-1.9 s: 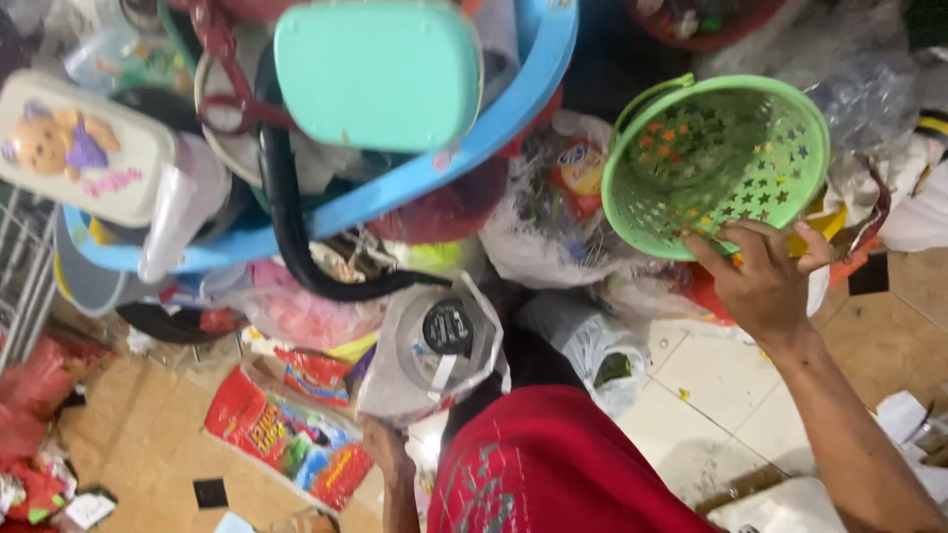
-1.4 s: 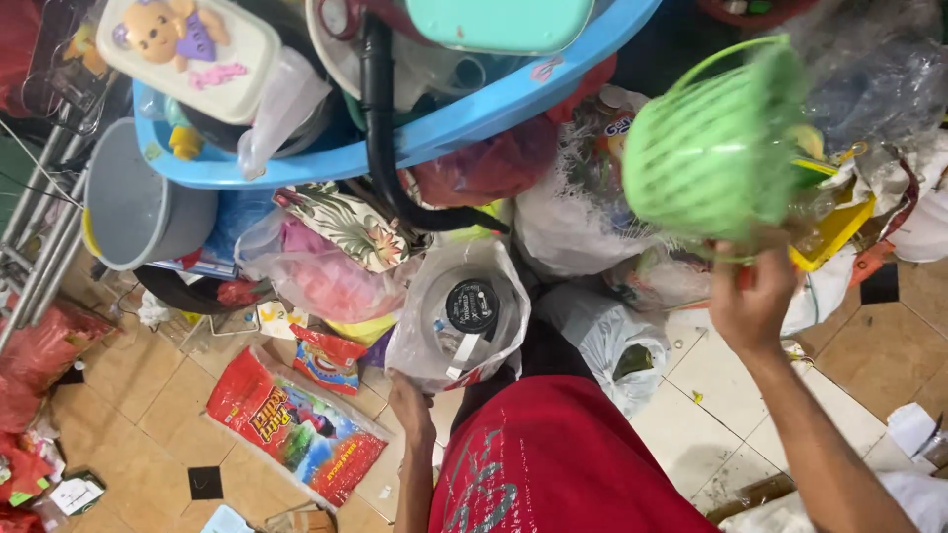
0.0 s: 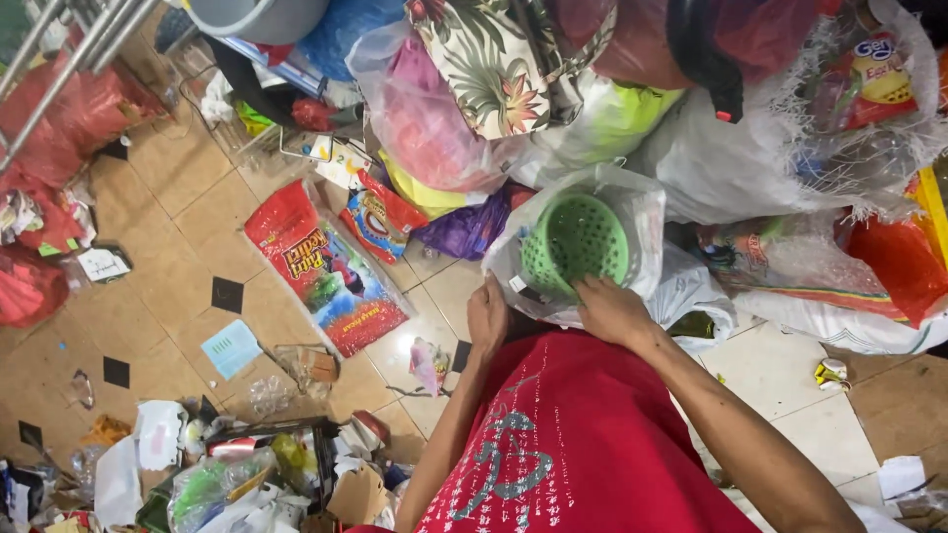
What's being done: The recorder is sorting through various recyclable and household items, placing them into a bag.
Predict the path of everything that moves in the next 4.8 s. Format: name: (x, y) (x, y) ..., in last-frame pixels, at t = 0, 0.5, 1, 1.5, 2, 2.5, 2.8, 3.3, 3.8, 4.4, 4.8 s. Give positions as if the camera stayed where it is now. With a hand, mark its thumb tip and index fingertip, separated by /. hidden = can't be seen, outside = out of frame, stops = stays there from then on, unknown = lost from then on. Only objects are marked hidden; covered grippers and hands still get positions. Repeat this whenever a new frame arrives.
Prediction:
green perforated plastic basket: (578, 246) (566, 258) (577, 245) (590, 234) (580, 247) (565, 263) (565, 264) (562, 260) (580, 251) (580, 268) (572, 273)
translucent white plastic bag: (578, 246) (577, 261) (580, 251) (572, 254) (561, 256) (546, 276) (546, 277) (542, 272) (563, 259) (577, 275) (578, 279)
left hand: (489, 273)/(506, 307) (486, 285)/(489, 313) (494, 286)/(500, 315) (486, 277)/(493, 319) (470, 269)/(484, 308) (458, 287)/(477, 329) (460, 292)/(479, 332) (457, 283)/(473, 321) (475, 273)/(494, 309) (480, 289)/(506, 317) (482, 290)/(501, 310)
right hand: (581, 310)/(575, 280) (544, 304)/(557, 278) (545, 297)/(554, 262) (564, 276)/(575, 225) (880, 152)/(871, 139) outside outside outside outside outside outside

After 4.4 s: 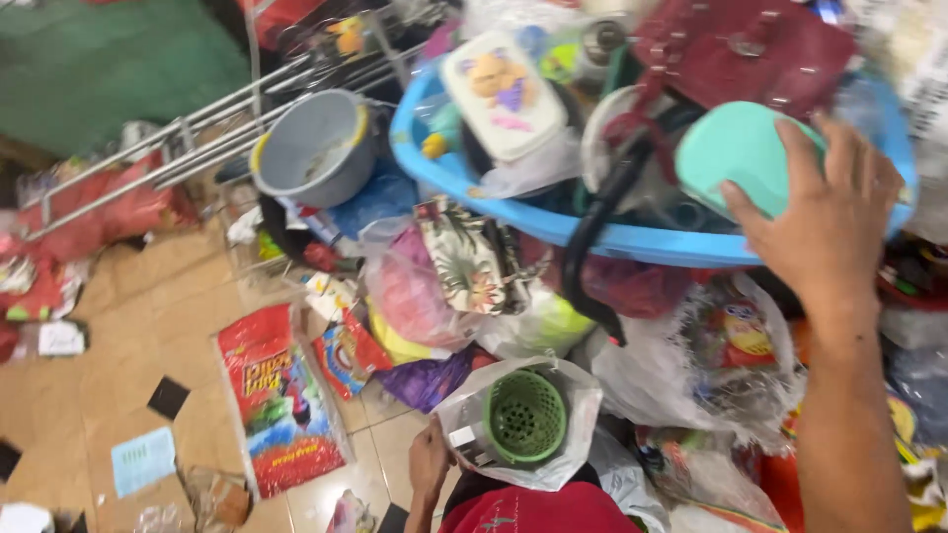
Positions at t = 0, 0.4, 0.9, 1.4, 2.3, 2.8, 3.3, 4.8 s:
green perforated plastic basket: (524, 416) (517, 419) (491, 405) (495, 416) (513, 497) (453, 500) (390, 452) (429, 363)
translucent white plastic bag: (521, 422) (521, 426) (494, 410) (494, 418) (518, 512) (454, 514) (390, 466) (426, 371)
left hand: (432, 416)/(450, 450) (434, 418)/(447, 443) (415, 409)/(427, 431) (417, 424)/(426, 439) (426, 492)/(437, 519) (364, 496)/(370, 510) (311, 433)/(314, 458) (349, 319)/(345, 349)
right hand: (735, 194)/(795, 139) (732, 229)/(751, 217) (546, 417)/(597, 399) (564, 427)/(576, 444) outside outside (458, 512)/(456, 510) (473, 407)/(469, 430)

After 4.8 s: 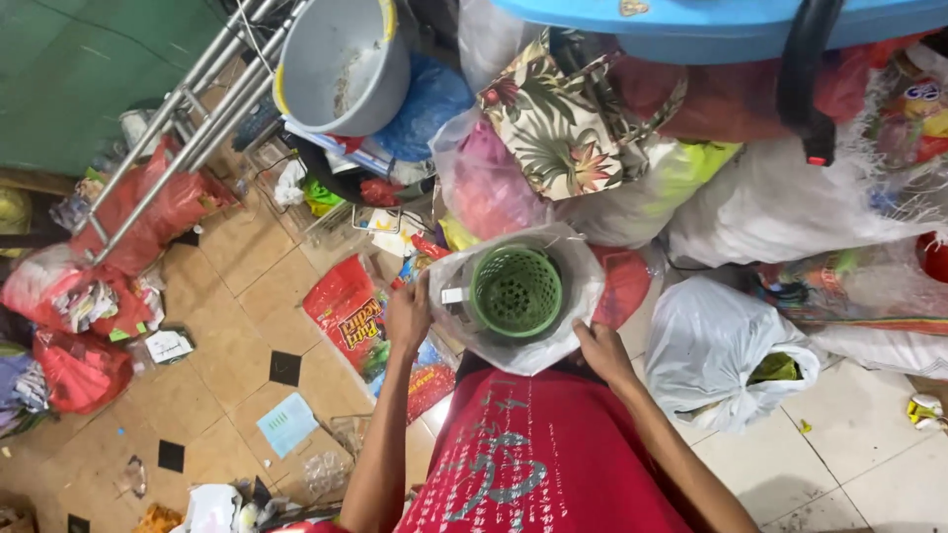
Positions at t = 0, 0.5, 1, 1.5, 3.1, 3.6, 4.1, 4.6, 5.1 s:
green perforated plastic basket: (515, 290) (496, 284) (486, 289) (484, 285) (476, 277) (482, 281) (481, 279) (506, 252) (484, 272)
translucent white plastic bag: (515, 299) (500, 286) (492, 295) (490, 289) (484, 286) (490, 287) (494, 286) (493, 278) (489, 277)
clear plastic container: hidden hidden outside (820, 27) (482, 284) (478, 289) (481, 285) (477, 281) (474, 278)
left hand: (422, 270)/(426, 301) (405, 265)/(390, 270) (400, 253)/(397, 270) (399, 250)/(401, 265) (398, 250)/(397, 275) (401, 251)/(399, 275) (400, 251)/(400, 272) (401, 273)/(387, 290) (395, 289)/(394, 303)
right hand: (574, 320)/(574, 343) (547, 321)/(538, 342) (765, 73)/(775, 84) (823, 36)/(843, 18) (507, 281)/(523, 259) unknown

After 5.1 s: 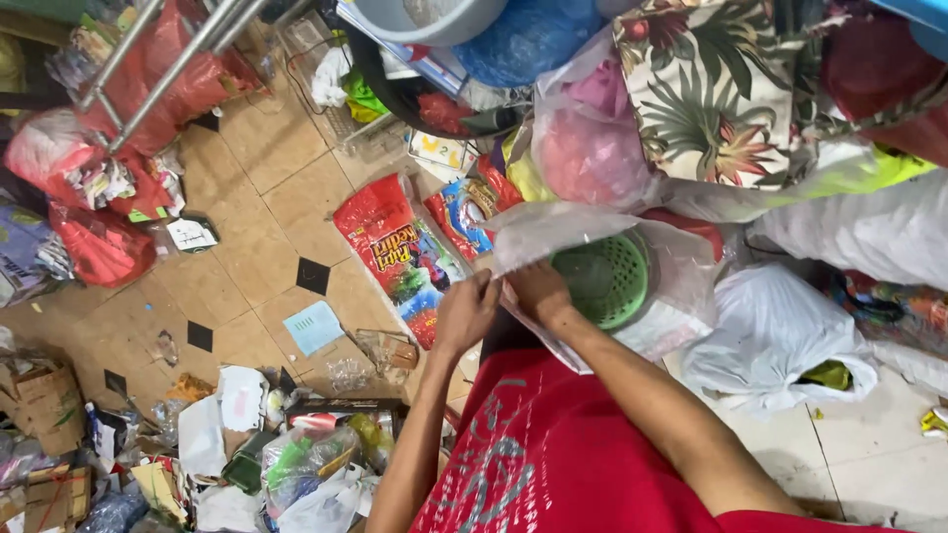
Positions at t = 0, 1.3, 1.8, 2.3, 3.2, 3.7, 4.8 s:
green perforated plastic basket: (604, 278) (609, 285) (586, 298) (587, 312) (602, 298) (600, 282) (595, 316)
translucent white plastic bag: (610, 286) (601, 305) (594, 305) (596, 321) (607, 305) (604, 291) (595, 316)
clear plastic container: (587, 278) hidden (578, 297) (578, 309) hidden hidden hidden
left hand: (498, 280)/(491, 291) (501, 286)/(500, 296) (501, 279)/(496, 293) (516, 281)/(501, 257) (526, 266)/(516, 265) (521, 259)/(511, 255) (522, 277)/(514, 275)
right hand: (516, 287)/(510, 271) (545, 324)/(547, 283) outside unknown

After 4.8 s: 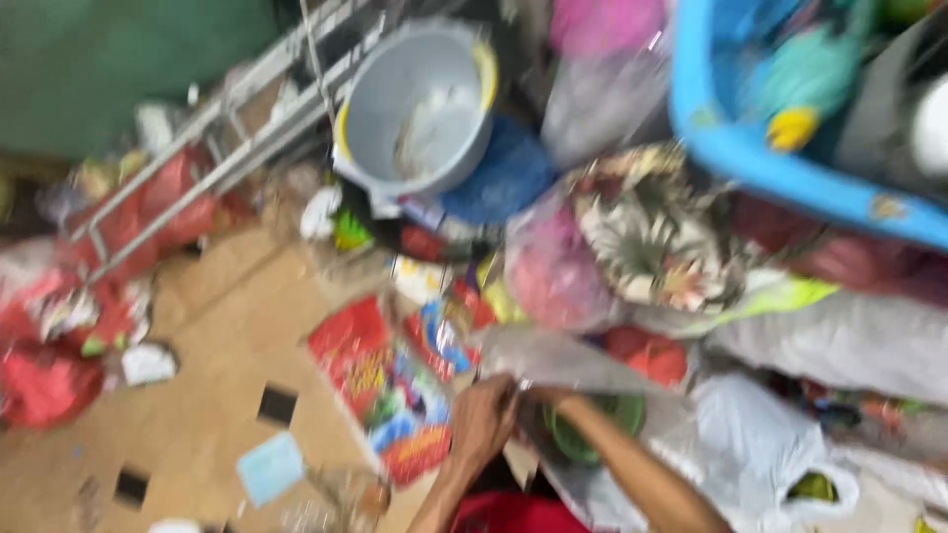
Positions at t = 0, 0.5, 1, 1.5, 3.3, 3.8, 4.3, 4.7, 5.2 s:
green perforated plastic basket: (595, 422) (595, 425) (593, 402) (604, 389) (596, 414) (584, 425) (587, 431) (594, 431) (606, 426)
translucent white plastic bag: (595, 422) (598, 435) (596, 411) (599, 404) (600, 425) (590, 434) (593, 443) (600, 445) (615, 438)
white lunch box with bear picture: hidden hidden (517, 390) (524, 379) (522, 404) (509, 411) (513, 418) (521, 418) (531, 418)
clear plastic container: hidden (585, 421) (585, 396) hidden (586, 405) (575, 418) (578, 422) (586, 425) (598, 422)
translucent squeeze bottle: hidden hidden hidden hidden hidden hidden hidden (882, 160) outside
left hand: (525, 387)/(517, 385) (520, 394)/(511, 391) (506, 412)/(511, 364) (501, 406)/(518, 352) (513, 434)/(520, 372) (506, 431)/(512, 375) (511, 423)/(514, 371) (511, 417)/(510, 362) (512, 403)/(517, 352)

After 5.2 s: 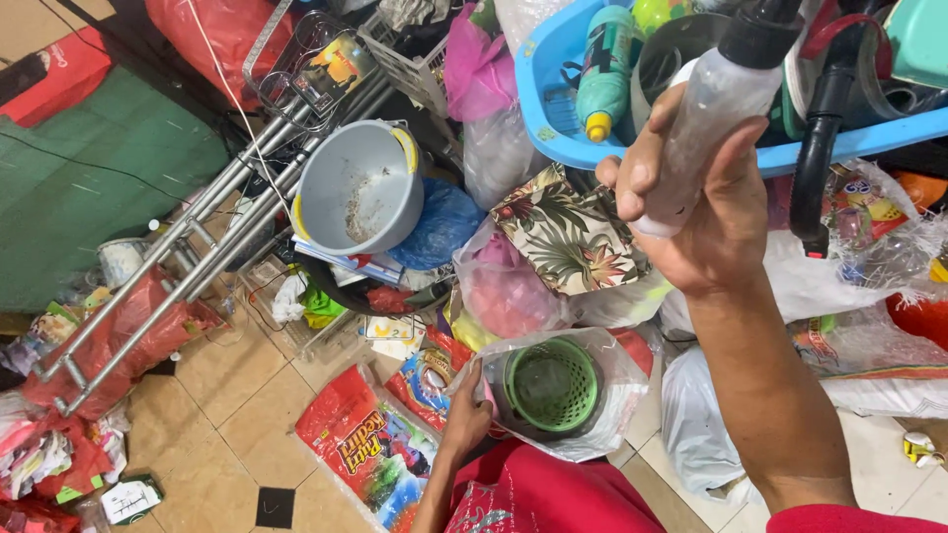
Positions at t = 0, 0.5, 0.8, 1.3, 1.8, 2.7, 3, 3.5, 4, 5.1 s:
green perforated plastic basket: (551, 385) (578, 391) stops
white lunch box with bear picture: (487, 398) (515, 414) stops
clear plastic container: (544, 383) (570, 392) stops
translucent squeeze bottle: (704, 141) (658, 205) (650, 244) (651, 314) (637, 296) (643, 276) (609, 249) (542, 234) (567, 254) (629, 294)
black pointed nozzle cap: (761, 30) (648, 114) (637, 154) (594, 257) (608, 242) (616, 227) (578, 200) (509, 199) (540, 218) (493, 234)
left hand: (482, 406)/(477, 358) (497, 357)/(497, 330) (496, 297)/(499, 271) (580, 306)/(629, 225) (627, 281)/(645, 258) (611, 252)/(629, 208) (576, 218)/(583, 185) (518, 203)/(512, 198) (543, 225)/(550, 217) (476, 223)/(496, 221)
right hand: (759, 131)/(667, 142) (635, 257)/(626, 168) (645, 309)/(617, 200) (663, 359)/(617, 259) (681, 308)/(602, 285) (664, 294)/(611, 271) (598, 264)/(582, 242) (533, 247)/(541, 216) (571, 254)/(550, 258) (600, 318)/(614, 268)

